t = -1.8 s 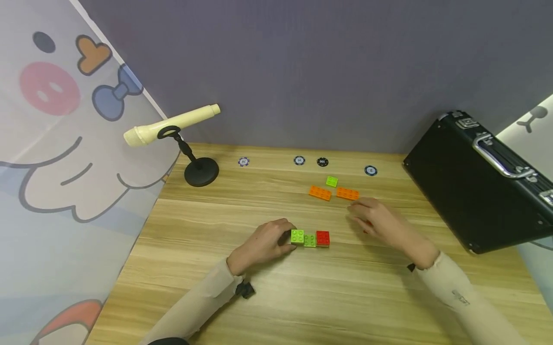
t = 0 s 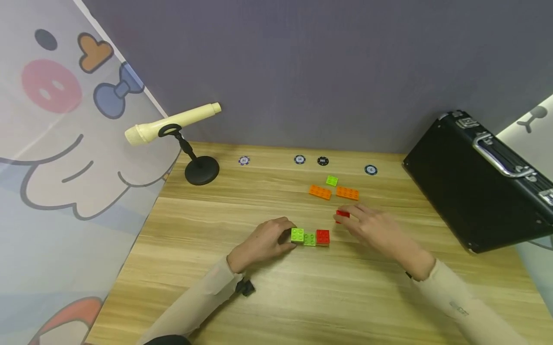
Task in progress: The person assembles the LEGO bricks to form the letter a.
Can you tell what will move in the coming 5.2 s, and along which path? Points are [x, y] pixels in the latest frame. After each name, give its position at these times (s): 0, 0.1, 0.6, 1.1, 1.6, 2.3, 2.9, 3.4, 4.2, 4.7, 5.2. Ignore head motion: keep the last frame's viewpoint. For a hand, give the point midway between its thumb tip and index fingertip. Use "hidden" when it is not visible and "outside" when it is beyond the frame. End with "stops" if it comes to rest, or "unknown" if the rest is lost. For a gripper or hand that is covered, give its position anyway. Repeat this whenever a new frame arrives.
small square red brick: [343, 216] [336, 222] [323, 234] stops
small square lime green brick: [332, 180] [332, 180] [332, 180] [332, 180] [332, 180] [332, 180] [332, 181] [331, 182] [304, 224] [297, 232] [298, 232]
right hand: [344, 227] [338, 232] [326, 245] [326, 243] [322, 245] [329, 206] [328, 186] [329, 187] [303, 235] [296, 242] [298, 242]

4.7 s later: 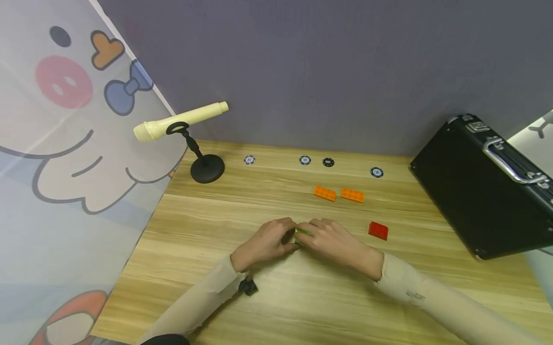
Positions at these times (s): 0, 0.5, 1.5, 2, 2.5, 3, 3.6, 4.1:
long orange brick: [353, 195] [353, 195] [353, 195] [353, 195] [353, 194] [351, 196] [348, 201] [326, 220]
right hand: [300, 242] [302, 243] [301, 246] [332, 219] [352, 198] [348, 199] [349, 205] [323, 232]

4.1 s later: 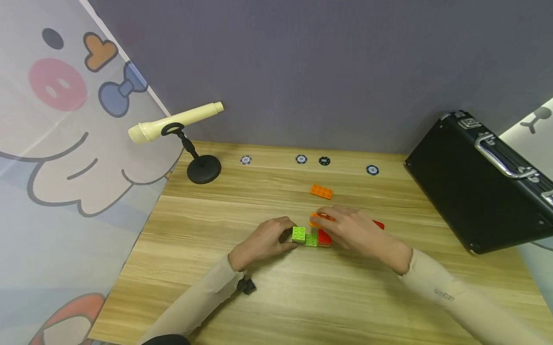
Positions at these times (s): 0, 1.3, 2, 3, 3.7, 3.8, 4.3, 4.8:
long orange brick: [321, 218] [312, 231] stops
long orange brick: [321, 192] [321, 192] [321, 192] [321, 196] [323, 205] [320, 210] [311, 230] [311, 231]
right hand: [320, 230] [307, 243] [316, 213] [318, 200] [321, 213] [319, 219] [311, 242] [308, 241]

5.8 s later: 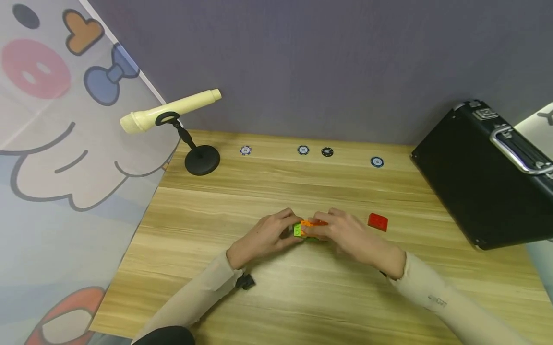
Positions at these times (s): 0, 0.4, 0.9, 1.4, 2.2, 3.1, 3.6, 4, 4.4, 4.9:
green and red LEGO assembly: [305, 235] [305, 235] [305, 235] [316, 234] [318, 218] stops
small square red brick: [331, 231] [331, 231] [331, 231] [331, 228] [330, 209] stops
small square lime green brick: [297, 230] [297, 230] [297, 230] [299, 227] [304, 208] stops
long orange brick: [315, 233] [315, 233] [315, 233] [316, 232] [317, 205] stops
long orange brick: [313, 226] [313, 226] [315, 228] [315, 225] [317, 200] stops
larger red brick: [378, 221] [378, 221] [378, 221] [378, 221] [371, 219] [347, 232] [341, 230] stops
left hand: [303, 237] [303, 237] [303, 237] [304, 234] [307, 208] [307, 208] [308, 209] [311, 217] stops
right hand: [312, 238] [315, 238] [326, 235] [377, 225] [370, 223] [344, 236] [336, 227] [334, 223] stops

